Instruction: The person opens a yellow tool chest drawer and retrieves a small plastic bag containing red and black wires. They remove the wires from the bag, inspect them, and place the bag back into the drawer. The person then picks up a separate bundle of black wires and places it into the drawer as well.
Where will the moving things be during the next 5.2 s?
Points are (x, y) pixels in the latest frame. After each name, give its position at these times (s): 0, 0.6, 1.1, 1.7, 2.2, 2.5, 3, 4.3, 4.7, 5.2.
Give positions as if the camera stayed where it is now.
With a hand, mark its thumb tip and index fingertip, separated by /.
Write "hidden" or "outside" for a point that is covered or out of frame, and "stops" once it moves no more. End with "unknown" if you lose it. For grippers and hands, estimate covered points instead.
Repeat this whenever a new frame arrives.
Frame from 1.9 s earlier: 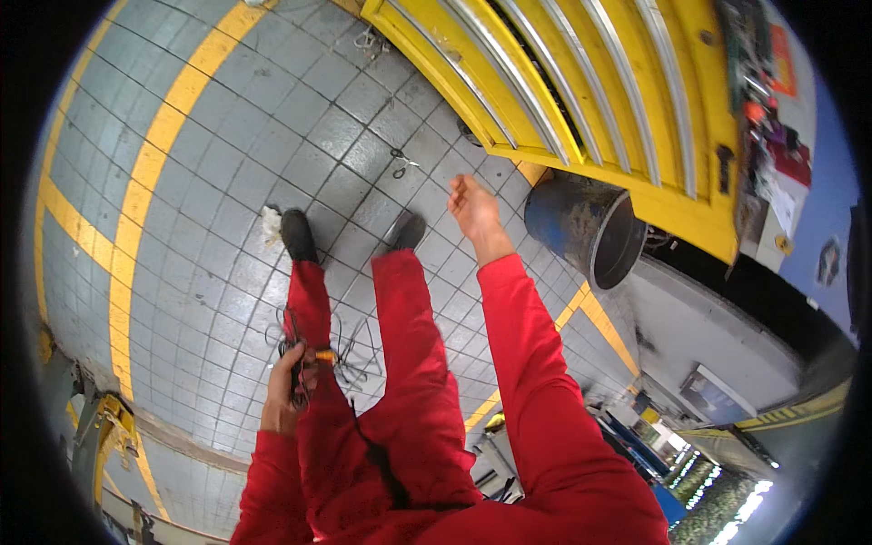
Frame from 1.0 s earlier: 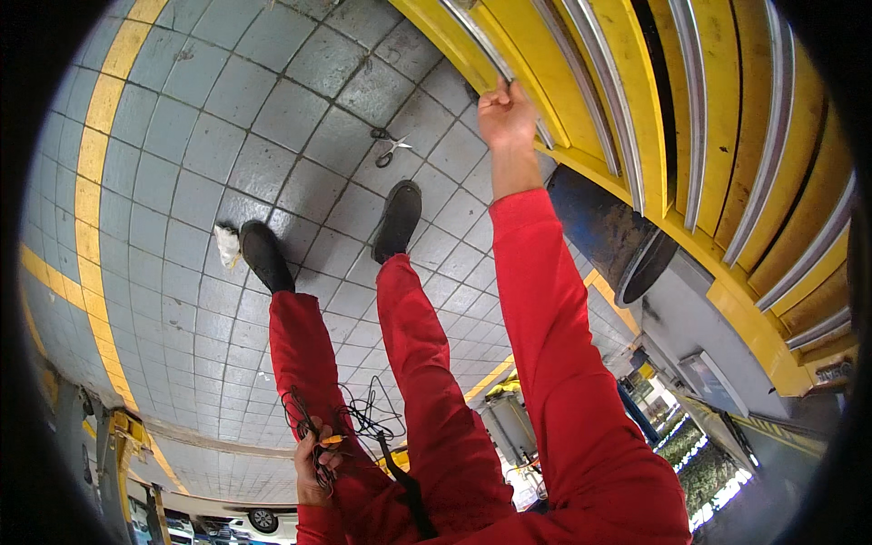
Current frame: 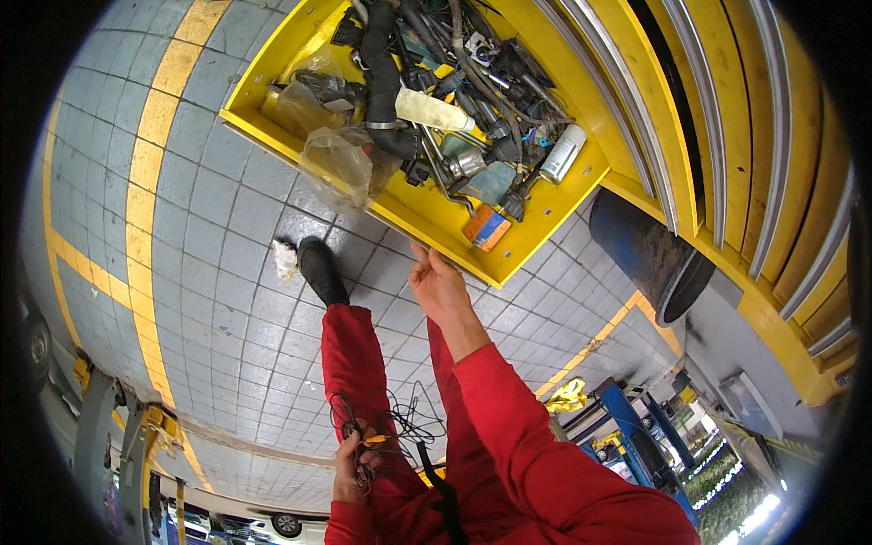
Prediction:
yellow tool chest drawer: (422, 123) (410, 135) stops
clear plastic bag with red and black parts: (341, 166) (341, 165) (343, 165) (436, 202) (469, 216) (463, 220) (461, 214) (469, 203) (468, 203) (472, 211)
right hand: (436, 245)/(427, 239) (353, 188)/(377, 163) (353, 197)/(357, 173) (481, 216)/(483, 211) (505, 232)/(506, 229) (534, 218)/(542, 211) (474, 211)/(485, 203) (493, 207)/(487, 200) stops

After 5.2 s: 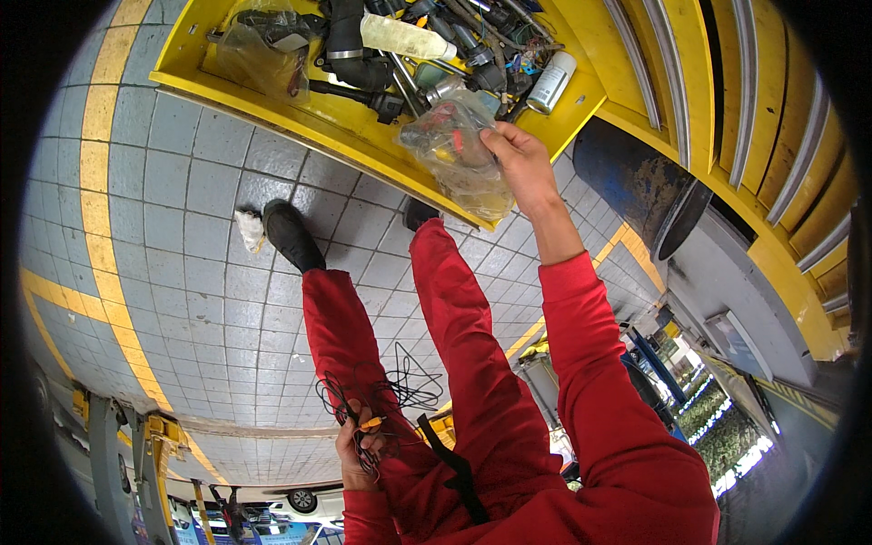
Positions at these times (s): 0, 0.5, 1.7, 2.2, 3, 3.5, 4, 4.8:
clear plastic bag with red and black parts: (456, 144) (456, 146) (459, 157) (469, 167) (417, 150) (413, 149) stops
small labeled plastic bag with black cable: (278, 27) (278, 27) (278, 27) (278, 27) (278, 27) (261, 20) (428, 76) (496, 184)
right hand: (485, 132)/(476, 134) (483, 129)/(471, 126) (488, 140)/(473, 122) (495, 146)/(480, 123) (447, 170)/(457, 163) (272, 40)/outside (416, 103)/(415, 105) (507, 210)/(493, 203)

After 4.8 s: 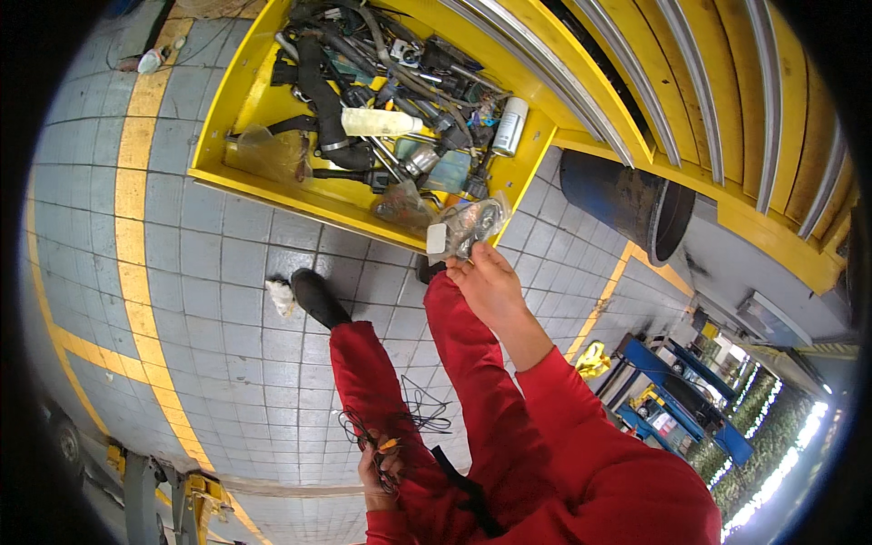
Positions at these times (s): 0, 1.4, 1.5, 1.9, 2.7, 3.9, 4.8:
small labeled plastic bag with black cable: (469, 226) (448, 198) (425, 195) (423, 202) (421, 215) hidden hidden
clear zip bag with thin red and black wires: (272, 154) (272, 154) (272, 154) (272, 154) (276, 158) (347, 133) hidden
right hand: (480, 246)/(468, 242) (449, 230)/(444, 240) (426, 221)/(430, 228) (346, 197)/(355, 196) (316, 181)/(316, 172) (365, 171)/(370, 171) unknown

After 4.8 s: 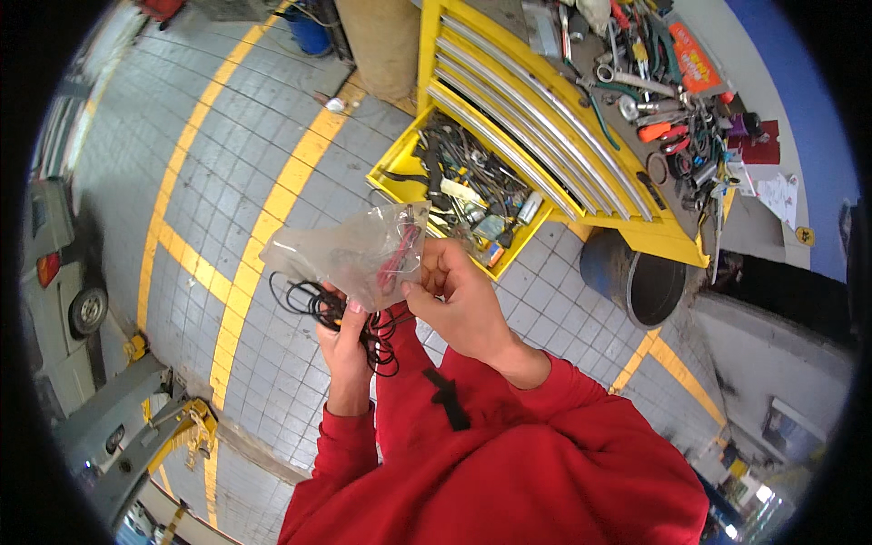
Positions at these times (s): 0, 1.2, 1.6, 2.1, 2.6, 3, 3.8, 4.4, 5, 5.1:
bundle of black wires: (341, 316) (288, 515) (281, 515) (273, 481) (291, 440) (298, 450) (278, 455) (282, 475) (283, 472) (273, 446)
clear zip bag with thin red and black wires: (354, 255) (274, 443) (260, 425) (266, 420) (274, 396) (274, 391) (287, 400) (299, 432) (293, 324) (304, 316)
left hand: (353, 295)/(350, 284) (295, 522)/(280, 450) (290, 520)/(273, 456) (277, 483)/(270, 431) (263, 434)/(290, 395) (264, 436)/(296, 402) (276, 446)/(285, 401) (291, 462)/(279, 408) (269, 460)/(283, 442) (246, 433)/(261, 410)
right hand: (407, 290)/(411, 260) (423, 506)/(363, 472) (414, 478)/(367, 444) (425, 501)/(390, 478) (424, 513)/(384, 473) (419, 474)/(374, 455) (420, 493)/(388, 457) (422, 511)/(389, 472) (499, 331)/(424, 320) (517, 322)/(444, 311)

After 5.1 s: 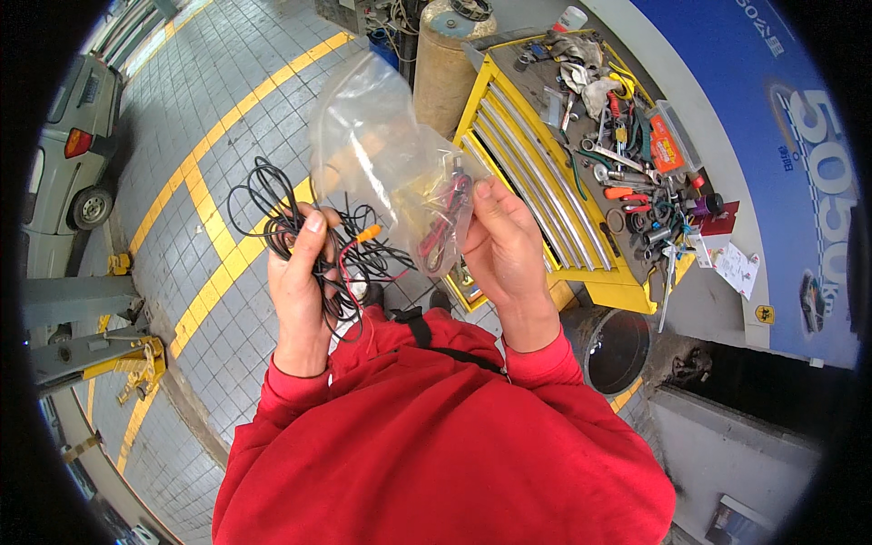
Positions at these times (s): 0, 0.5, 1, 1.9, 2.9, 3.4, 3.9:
bundle of black wires: (316, 241) (306, 241) (300, 252) (338, 251) (382, 266) (343, 252) (337, 257)
clear zip bag with thin red and black wires: (392, 163) (377, 221) (379, 225) (384, 256) (417, 270) (421, 268) (431, 281)
left hand: (315, 213)/(322, 218) (318, 208)/(325, 211) (311, 223)/(302, 224) (356, 247)/(348, 234) (404, 291)/(394, 272) (358, 247)/(350, 244) (341, 243)/(345, 238)
right hand: (484, 184)/(456, 175) (464, 203)/(434, 207) (442, 220)/(413, 213) (413, 270)/(420, 269) (410, 263)/(405, 276) (417, 271)/(410, 282) (433, 276)/(425, 280)

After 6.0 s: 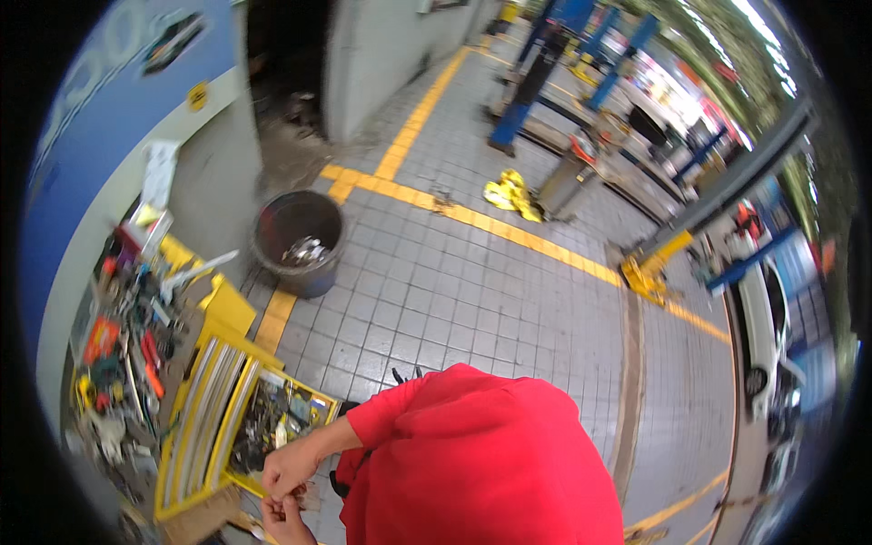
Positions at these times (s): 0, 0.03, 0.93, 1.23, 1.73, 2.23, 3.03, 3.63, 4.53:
clear zip bag with thin red and black wires: hidden hidden (303, 451) (300, 493) (261, 544) (265, 528) (274, 503) (290, 487) (316, 466)
left hand: (285, 492)/(283, 492) (287, 489)/(283, 488) (305, 479)/(311, 483) (284, 520)/(290, 519) (284, 544)/outside (295, 524)/(295, 530) (307, 503)/(307, 508) (318, 483)/(316, 489) (305, 496)/(299, 487)
right hand: (278, 499)/(291, 497) (277, 495)/(292, 494) (306, 481)/(317, 487) (301, 485)/(312, 486) (289, 544)/(273, 544) (282, 517)/(268, 520) (292, 483)/(282, 489) (303, 470)/(289, 470) (312, 461)/(312, 453)

